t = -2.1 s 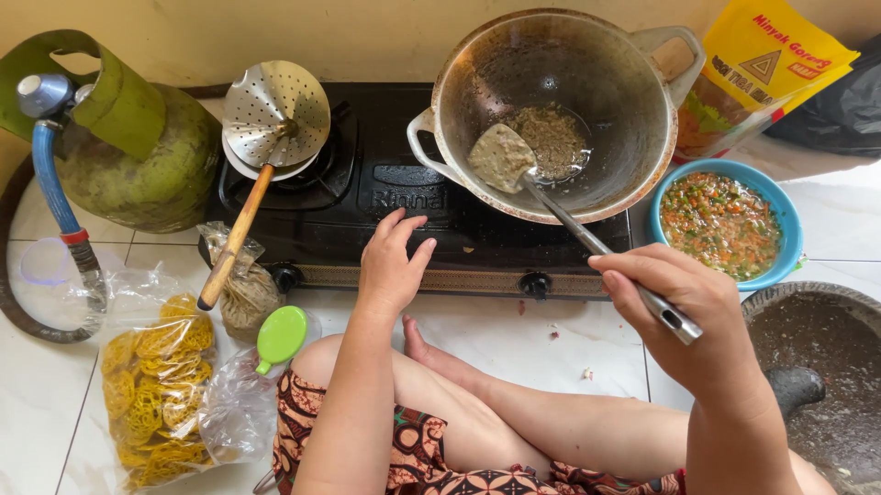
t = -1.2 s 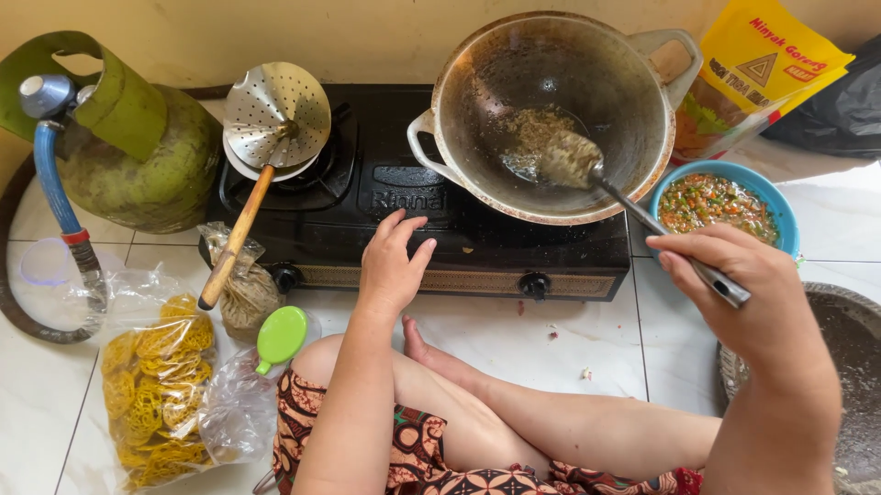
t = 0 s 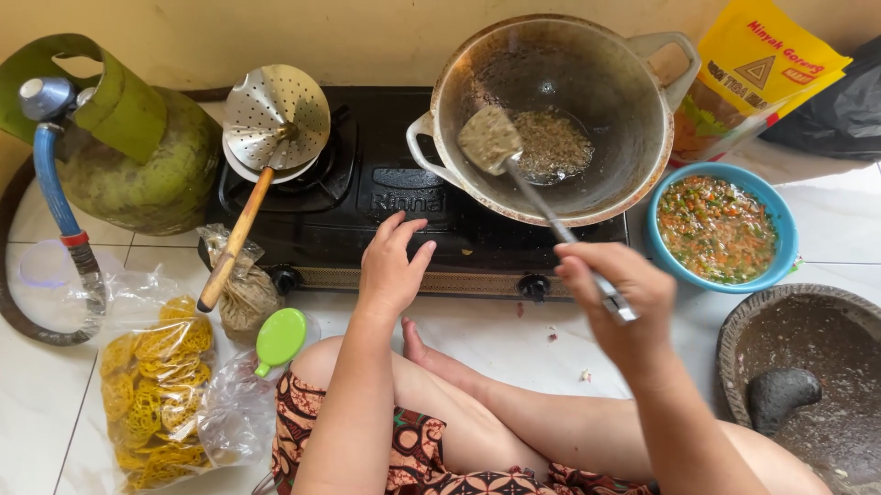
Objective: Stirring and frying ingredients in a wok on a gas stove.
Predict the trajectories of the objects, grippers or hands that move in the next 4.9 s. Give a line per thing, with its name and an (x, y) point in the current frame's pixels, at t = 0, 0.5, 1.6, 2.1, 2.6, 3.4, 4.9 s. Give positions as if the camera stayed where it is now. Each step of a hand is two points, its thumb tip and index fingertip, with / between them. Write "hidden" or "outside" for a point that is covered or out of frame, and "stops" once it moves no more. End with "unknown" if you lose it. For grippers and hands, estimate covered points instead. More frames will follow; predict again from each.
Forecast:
long-handled metal spatula: (538, 202) (545, 186) (592, 156) (605, 165) (602, 163) (587, 197) (617, 190)
right hand: (567, 259)/(555, 254) (548, 245)/(544, 239) (583, 199)/(581, 201) (612, 224)/(601, 221) (624, 215)/(616, 212) (607, 235)/(597, 237) (639, 219)/(630, 216)

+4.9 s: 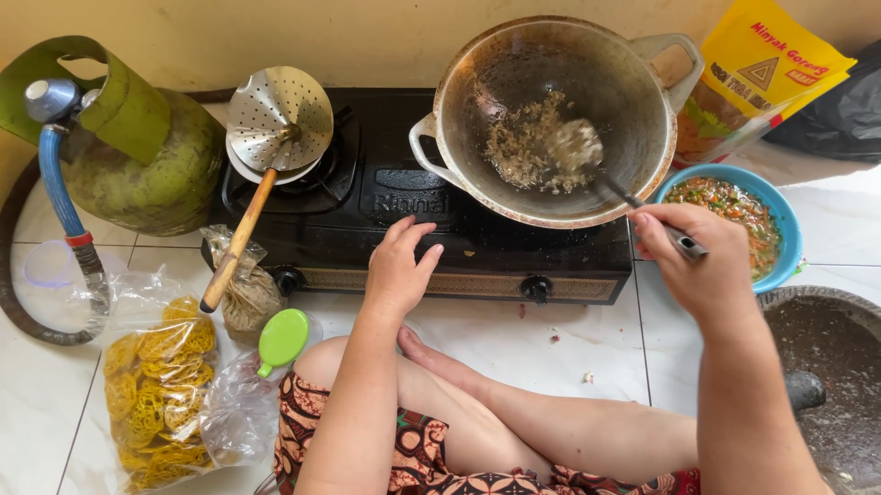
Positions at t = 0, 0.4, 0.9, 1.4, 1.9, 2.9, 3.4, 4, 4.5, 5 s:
long-handled metal spatula: (619, 191) (583, 199) (585, 203) (611, 199) (593, 188) (617, 177) (641, 202) (629, 202) (587, 193) (585, 177)
left hand: (436, 247)/(433, 227) (436, 247)/(433, 227) (435, 248)/(433, 229) (435, 248)/(433, 229) (436, 249)/(434, 230) (441, 251)/(439, 232) (441, 255)/(439, 235) (445, 266)/(440, 247) (447, 283)/(442, 260) (446, 284)/(442, 261)
right hand: (642, 220)/(633, 218) (612, 236)/(602, 232) (616, 234)/(605, 227) (685, 230)/(670, 215) (660, 238)/(666, 226) (684, 243)/(674, 214) (730, 255)/(707, 232) (717, 260)/(685, 231) (679, 264)/(652, 229) (645, 251)/(630, 219)

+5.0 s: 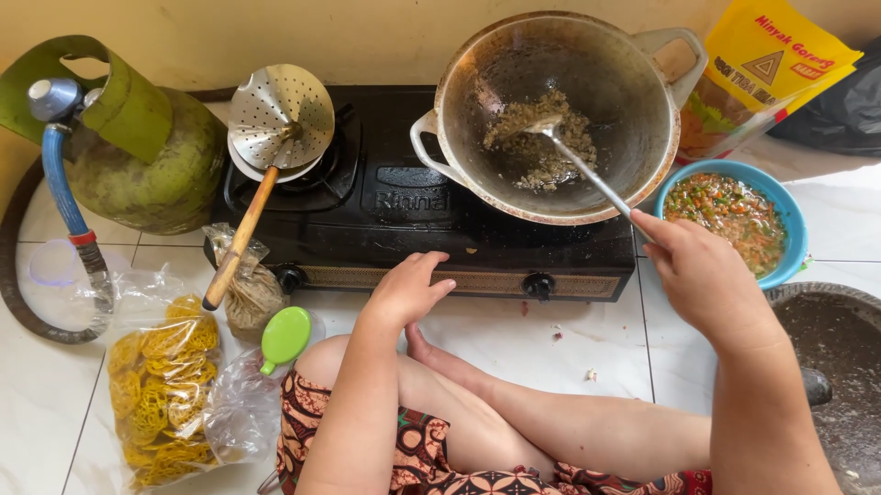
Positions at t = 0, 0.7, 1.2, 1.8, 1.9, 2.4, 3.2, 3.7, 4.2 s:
long-handled metal spatula: (589, 173) (602, 182) (607, 168) (610, 163) (596, 173) (614, 168) (635, 195) (614, 181) (600, 181)
left hand: (450, 282)/(445, 259) (449, 282)/(444, 258) (450, 283)/(445, 258) (450, 278)/(444, 252) (449, 279)/(444, 254) (451, 279)/(446, 253) (455, 282)/(450, 256) (453, 285)/(449, 259) (433, 243)/(403, 195)
right hand: (650, 247)/(634, 214) (679, 251)/(655, 214) (675, 237)/(655, 206) (679, 234)/(657, 202) (668, 241)/(646, 208) (674, 236)/(658, 205) (713, 244)/(684, 213) (674, 238)/(656, 201) (685, 250)/(664, 215)

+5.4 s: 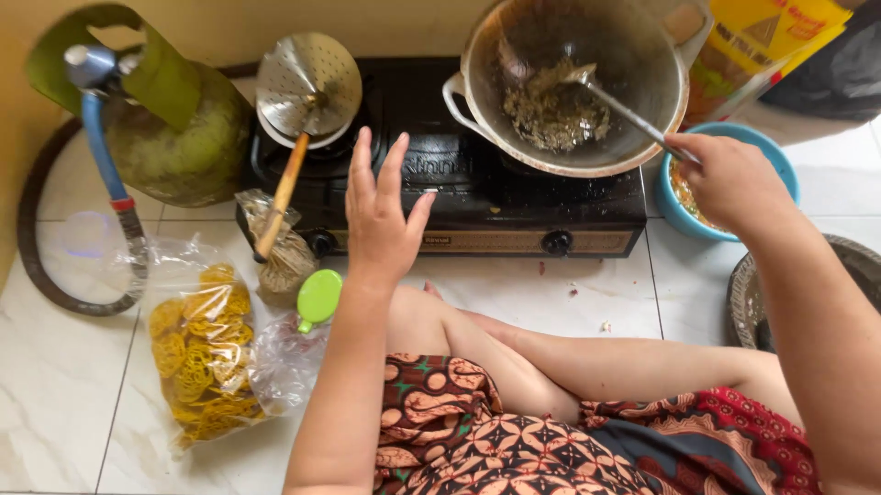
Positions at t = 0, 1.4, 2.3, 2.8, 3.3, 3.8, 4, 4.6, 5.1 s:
long-handled metal spatula: (626, 111) (634, 131) (627, 109) (629, 120) (627, 154) (607, 130) (629, 152) (631, 145) (610, 144)
left hand: (429, 193)/(403, 140) (551, 127)/(545, 63) (437, 119)/(423, 84) (445, 131)/(435, 99) (448, 133)/(438, 101) (451, 136)/(443, 102) stops
right hand: (686, 165)/(667, 140) (683, 174)/(677, 157) (631, 174)/(634, 155) (639, 181)/(637, 163) (661, 195)/(648, 189) (606, 186)/(601, 182) (648, 200)/(643, 204) (649, 193)/(644, 197) (625, 200)/(622, 205)

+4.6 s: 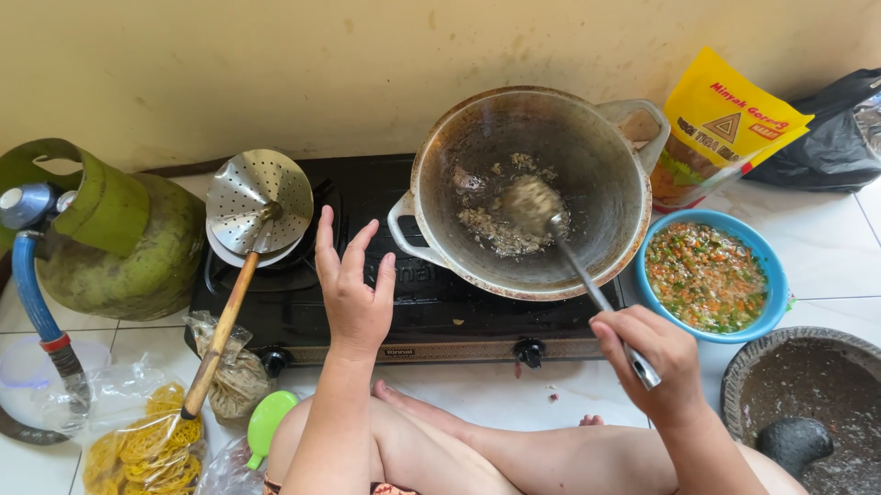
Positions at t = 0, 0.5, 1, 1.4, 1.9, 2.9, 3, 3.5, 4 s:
long-handled metal spatula: (577, 268) (555, 271) (580, 257) (566, 242) (571, 272) (575, 278) (561, 272) (576, 263) (648, 371)
left hand: (387, 256)/(375, 224) (388, 255)/(378, 224) (388, 255)/(375, 225) (390, 256)/(378, 225) (385, 257)/(375, 228) (385, 254)/(374, 226) (381, 255)/(371, 226) (345, 240)/(339, 192) (834, 289)/(868, 219)
right hand: (599, 325)/(596, 326) (573, 336)/(572, 338) (606, 305)/(593, 311) (578, 292)/(572, 292) (594, 331)/(586, 334) (595, 332)/(589, 336) (591, 339)/(583, 343) (591, 313)/(586, 316) (613, 316)/(606, 320)

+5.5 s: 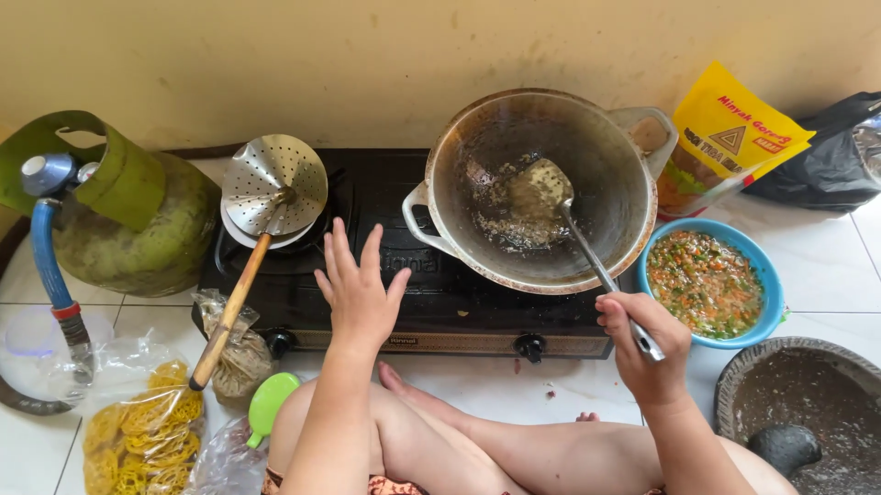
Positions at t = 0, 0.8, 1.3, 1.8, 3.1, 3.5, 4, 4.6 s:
long-handled metal spatula: (588, 250) (557, 265) (557, 265) (557, 265) (544, 257) (569, 238) (565, 236) (559, 245)
left hand: (407, 272)/(378, 227) (418, 233)/(430, 184) (418, 257)/(439, 212) (445, 263)/(463, 220) (379, 236)/(365, 207) (385, 237)/(369, 207) (392, 240)/(377, 209) (392, 240)/(377, 209)
right hand: (609, 300)/(595, 305) (536, 377)/(531, 367) unknown

